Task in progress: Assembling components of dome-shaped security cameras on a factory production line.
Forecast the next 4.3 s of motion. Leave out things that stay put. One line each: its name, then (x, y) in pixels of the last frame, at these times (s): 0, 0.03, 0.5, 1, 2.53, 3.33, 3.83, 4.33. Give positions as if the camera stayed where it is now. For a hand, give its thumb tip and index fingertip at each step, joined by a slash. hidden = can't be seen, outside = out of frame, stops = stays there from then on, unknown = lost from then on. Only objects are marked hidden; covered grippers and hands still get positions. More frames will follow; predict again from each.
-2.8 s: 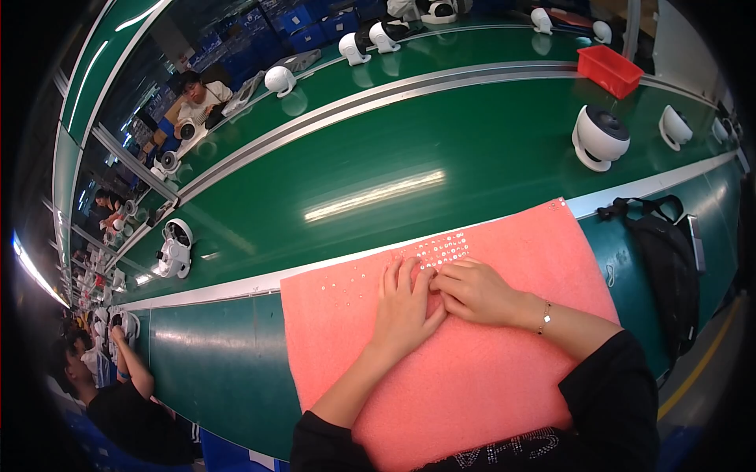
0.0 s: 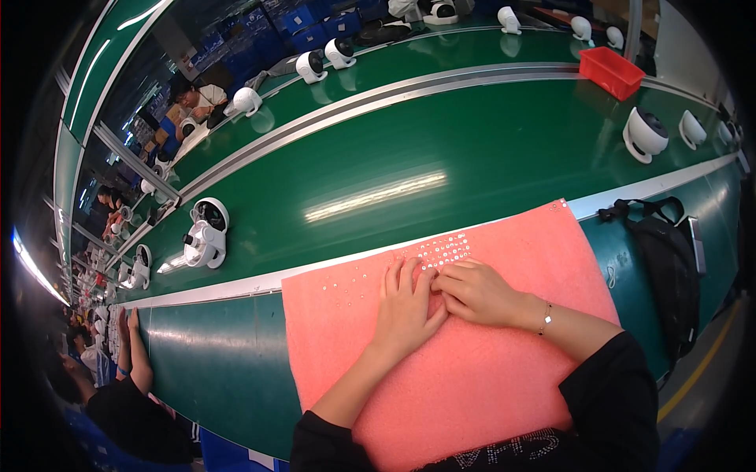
white dome camera with black face: (206, 234) (206, 234) (206, 234) (206, 234) (206, 234) (259, 211) (323, 204) (285, 347)

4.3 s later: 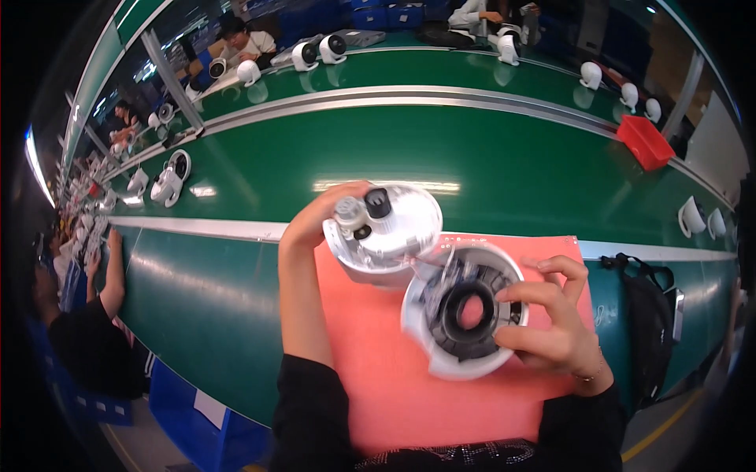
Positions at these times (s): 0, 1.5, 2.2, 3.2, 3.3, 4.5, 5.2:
white dome camera with black face: (419, 271) (413, 351) (411, 367) (364, 388) (361, 395) (477, 173) (494, 172)
left hand: (361, 186)/(371, 190) (398, 375)/(357, 371) (399, 366)/(354, 368) (393, 372)/(394, 344) (391, 372)/(395, 335) (350, 154)/(387, 158) (434, 268)/(439, 265)
right hand: (506, 338)/(499, 328) (452, 309)/(477, 319) (454, 318)/(482, 327) (425, 341)/(422, 308) (425, 344)/(422, 310) (418, 195)/(431, 160) (501, 166)/(503, 194)

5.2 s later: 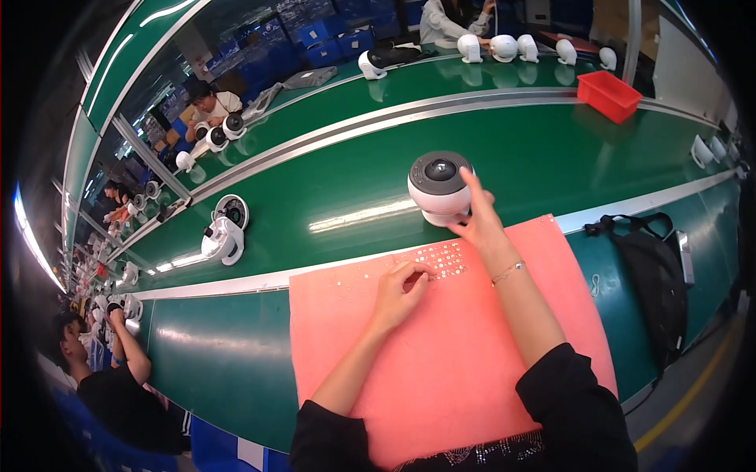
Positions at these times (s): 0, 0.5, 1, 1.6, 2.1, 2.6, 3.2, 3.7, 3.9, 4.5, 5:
white dome camera with black face: (441, 188) (460, 178) (483, 170) (474, 191) stops
white dome camera with black face: (226, 231) (226, 231) (226, 231) (226, 231) (226, 231) (263, 216) (281, 234) (189, 381) (249, 384) (235, 370) (267, 366)
left hand: (425, 277)/(430, 273) (422, 282)/(427, 280) (423, 282)/(429, 279) (424, 285)/(429, 281) (392, 266)/(396, 270) (251, 239)/(257, 240) (251, 225)/(270, 227) (363, 294)/(371, 303) (405, 312)/(417, 303) (354, 396)/(334, 363) (348, 382)/(325, 397)
right hand: (460, 172)/(475, 194) (491, 167)/(494, 179) (473, 176)/(478, 176) (450, 186)/(461, 191) (405, 242)/(402, 242) (401, 252)/(401, 252) (400, 261)/(374, 241) (381, 339)/(376, 296) (375, 335)/(372, 303) (368, 352)/(385, 324) (370, 326)/(400, 316)

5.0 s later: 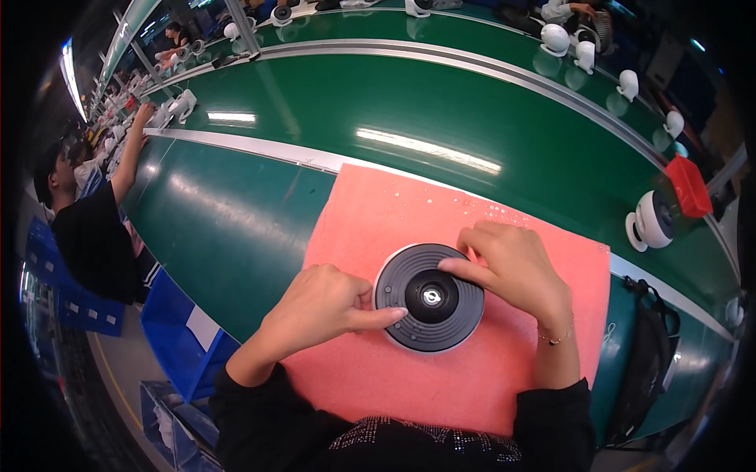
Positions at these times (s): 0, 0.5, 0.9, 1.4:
white dome camera with black face: (429, 297) (424, 288) (437, 270) hidden
left hand: (399, 316)/(357, 320) (399, 311)/(357, 316) (388, 309)/(351, 304) (420, 311)/(397, 210)
right hand: (446, 265)/(473, 268) (428, 345)/(397, 284) (436, 280)/(448, 209) (441, 272)/(455, 191)

